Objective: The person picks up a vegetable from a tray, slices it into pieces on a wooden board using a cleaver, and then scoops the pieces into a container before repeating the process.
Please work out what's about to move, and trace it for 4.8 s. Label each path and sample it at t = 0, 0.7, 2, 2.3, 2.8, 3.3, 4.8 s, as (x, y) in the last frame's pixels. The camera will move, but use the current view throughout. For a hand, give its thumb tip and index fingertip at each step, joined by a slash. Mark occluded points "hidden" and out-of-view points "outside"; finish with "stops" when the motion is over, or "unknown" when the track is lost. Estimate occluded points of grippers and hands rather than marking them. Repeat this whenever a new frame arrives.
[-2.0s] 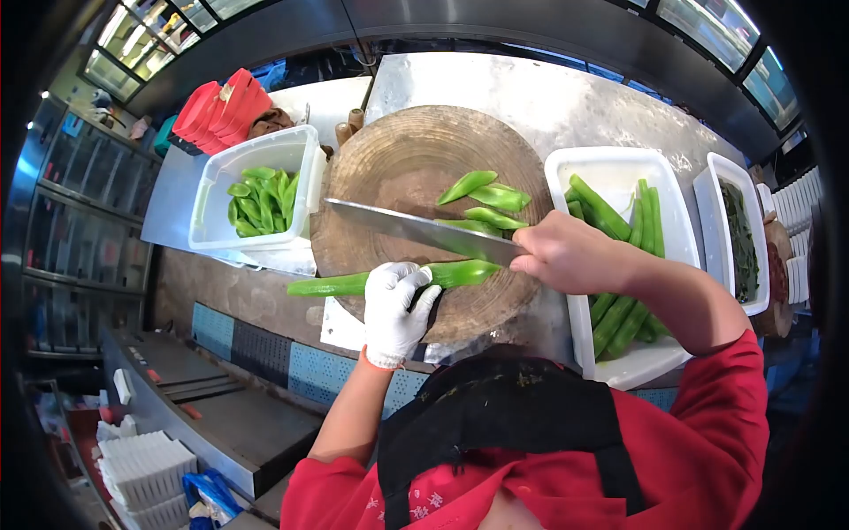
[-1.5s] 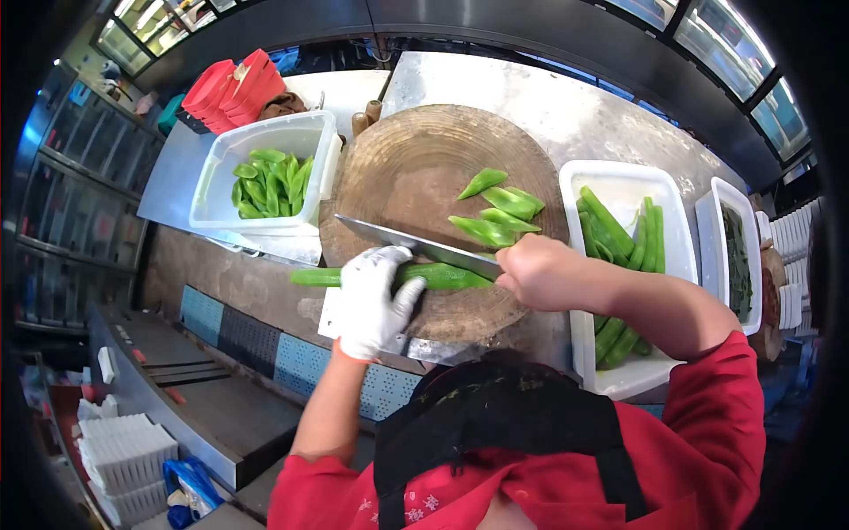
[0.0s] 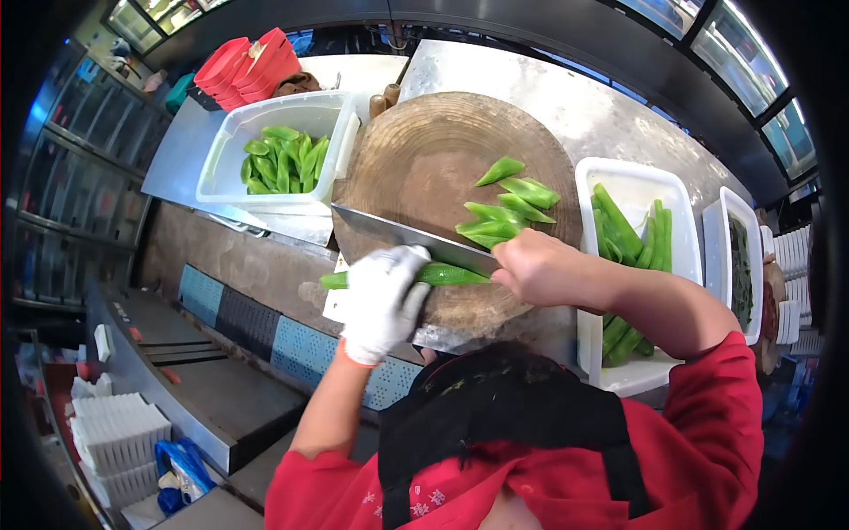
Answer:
steel cleaver: (432, 246) (430, 247) (438, 253) (419, 259) (435, 250) (438, 289) (492, 298)
long green vegetable stalk: (405, 277) (420, 272) (437, 280) (438, 293) (453, 289) (438, 299) hidden
pile of green vegetable slices: (507, 205) (507, 205) (507, 205) (507, 205) (507, 205) (507, 205) (490, 204)
left hand: (425, 284)/(426, 258) (439, 285)/(439, 277) (422, 291)/(423, 278) (430, 302)/(429, 288) (425, 303)/(432, 299) (430, 320)/(442, 310) (483, 263)/(495, 196)
right hand: (496, 280)/(514, 273) (492, 278)/(509, 271) (517, 285)/(532, 280) (479, 290)/(497, 282) (511, 286)/(529, 281) (522, 310)/(530, 307) (490, 342)/(496, 343)

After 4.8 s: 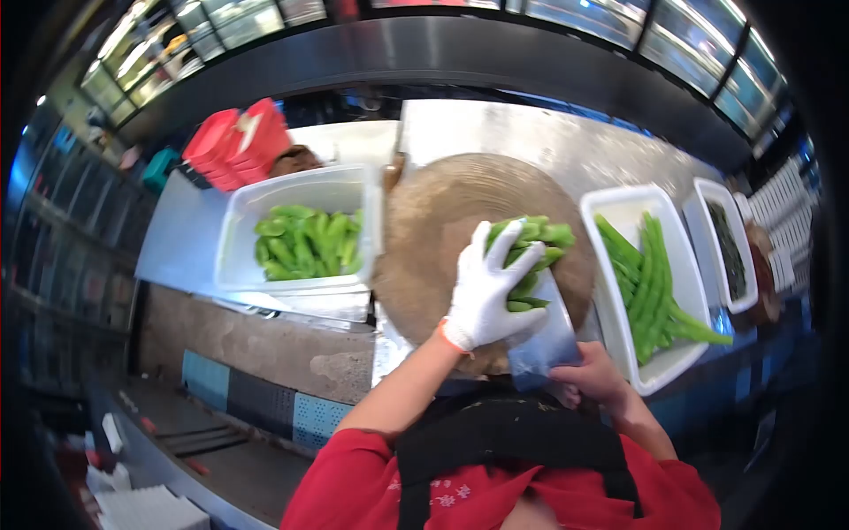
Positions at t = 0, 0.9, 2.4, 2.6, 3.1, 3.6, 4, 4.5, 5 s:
steel cleaver: (544, 338) (609, 302) (719, 390) (729, 360) (613, 228) (561, 273) (530, 267) (524, 290) (536, 250)
long green vegetable stalk: hidden hidden (653, 291) (689, 283) (502, 291) (499, 289) (497, 295) (492, 312) (490, 295)
left hand: (536, 311)/(539, 252) (522, 259)/(532, 199) (650, 287)/(655, 296) (682, 286)/(698, 284) (503, 308)/(517, 268) (539, 290)/(532, 280) (541, 297)/(531, 281) (538, 328)/(533, 305) (499, 308)/(513, 274)
right hand: (551, 375)/(555, 374) (604, 345)/(606, 345) (701, 422)/(700, 427) (713, 396)/(712, 401) (652, 287)/(656, 289) (628, 283)/(634, 280) (587, 287)/(594, 283) (585, 315)/(594, 310) (596, 271)/(600, 270)

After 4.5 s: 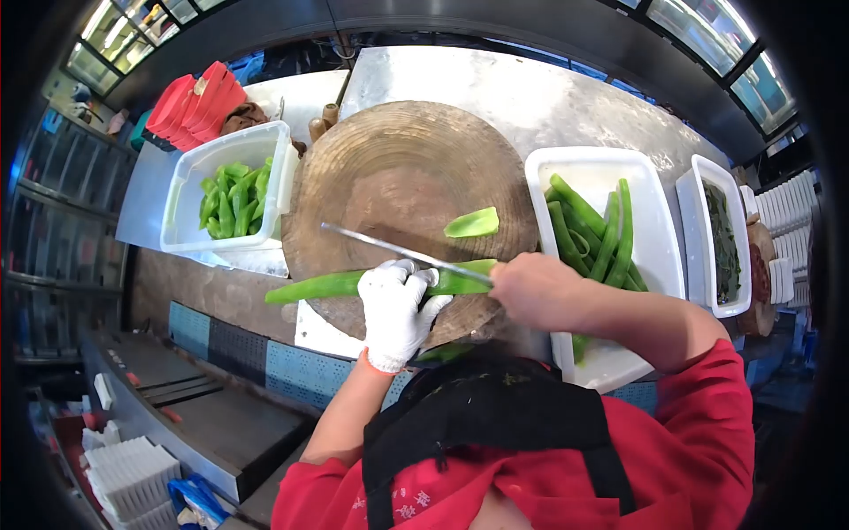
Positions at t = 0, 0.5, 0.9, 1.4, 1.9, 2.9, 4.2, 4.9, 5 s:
steel cleaver: (424, 258) (432, 213) (425, 243) (415, 260) (408, 254) (390, 274) (382, 272) stops
long green vegetable stalk: (385, 281) (382, 260) (370, 273) (369, 296) (364, 296) (373, 305) (388, 293) (395, 309) (403, 311)
left hand: (444, 304)/(432, 278) (398, 276)/(409, 239) (419, 288)/(411, 272) (419, 309)/(413, 306) (377, 309)/(377, 270) (398, 314)/(389, 316) (374, 311)/(365, 299) (370, 322)/(365, 309) (383, 331)/(379, 318)
right hand: (498, 297)/(515, 292) (514, 247)/(523, 245) (498, 278)/(512, 271) (496, 297)/(512, 291) (484, 281)/(497, 271) (470, 302)/(486, 291) (462, 294)/(476, 287) stops

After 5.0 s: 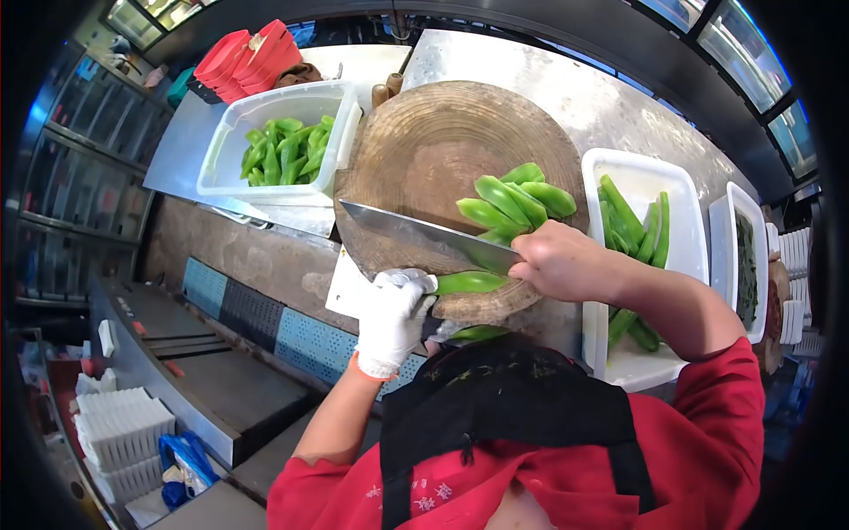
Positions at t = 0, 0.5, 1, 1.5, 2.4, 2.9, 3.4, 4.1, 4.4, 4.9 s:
steel cleaver: (443, 241) (449, 257) (453, 213) (577, 214) (507, 301) (414, 232) (463, 207) (514, 262) (378, 186) (656, 293)
pile of green vegetable slices: (515, 204) (515, 204) (515, 204) (515, 204) (531, 221) (425, 142) hidden hidden hidden hidden
left hand: (432, 298)/(432, 284) (435, 287)/(439, 280) (437, 302)/(443, 303) (482, 346)/(504, 331) (493, 270)/(549, 226) (406, 181)/(413, 109) (356, 108)/(334, 68) (540, 190)/(558, 163) (345, 96)/(347, 75) (629, 203)/(653, 197)
right hand: (517, 273)/(528, 268) (523, 288)/(539, 284) (522, 258)/(536, 257) (615, 292)/(616, 294) (493, 343)/(494, 346) (410, 289)/(416, 289) (458, 287)/(462, 293) (486, 306)/(491, 311) (381, 262)/(383, 260) (619, 369)/(615, 359)

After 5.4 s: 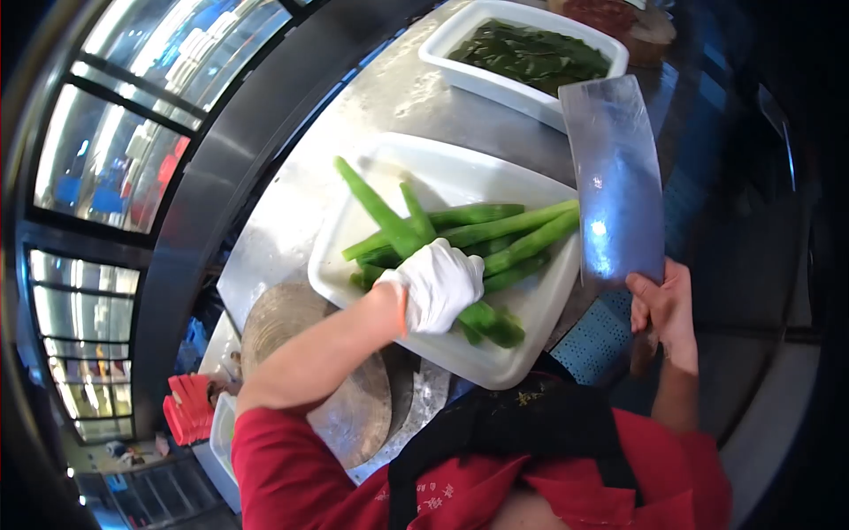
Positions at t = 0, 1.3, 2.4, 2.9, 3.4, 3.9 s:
steel cleaver: (620, 196) (314, 394) (314, 405) (307, 410) (314, 425) (301, 412)
long green vegetable stalk: (427, 260) (302, 425) (323, 441) (314, 445) (324, 454) (313, 442)
left hand: (444, 295)/(449, 283) (330, 398)/(314, 401) (349, 432)/(322, 418) (342, 421)/(323, 424) (352, 430)/(343, 440) (329, 432)/(305, 420)
right hand: (629, 274)/(632, 281) (351, 361)/(346, 357) (351, 382)/(355, 371) (344, 398)/(346, 385) (343, 413)/(349, 396) (330, 394)/(335, 383)

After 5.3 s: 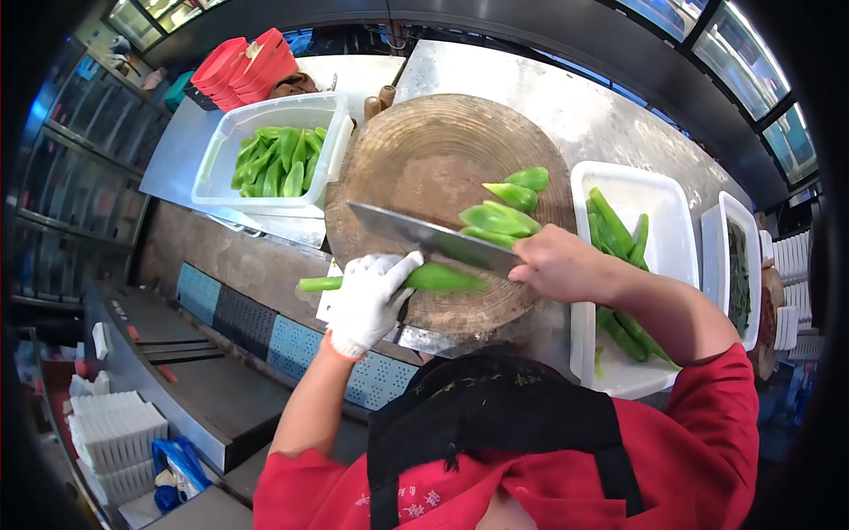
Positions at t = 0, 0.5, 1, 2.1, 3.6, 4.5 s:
steel cleaver: (446, 242) (438, 244) (429, 252) (414, 252) (406, 280) (582, 267)
long green vegetable stalk: (393, 280) (407, 271) (404, 284) (424, 280) (425, 295) hidden
left hand: (407, 291)/(415, 256) (443, 286)/(442, 274) (426, 298)/(419, 288) (432, 291)/(430, 292) (407, 310)/(416, 301) (486, 286)/(525, 228)
right hand: (512, 275)/(525, 270) (512, 277)/(530, 267) (513, 288)/(529, 286) (473, 280)/(490, 273) (479, 302)/(501, 292) (572, 308)/(572, 316)

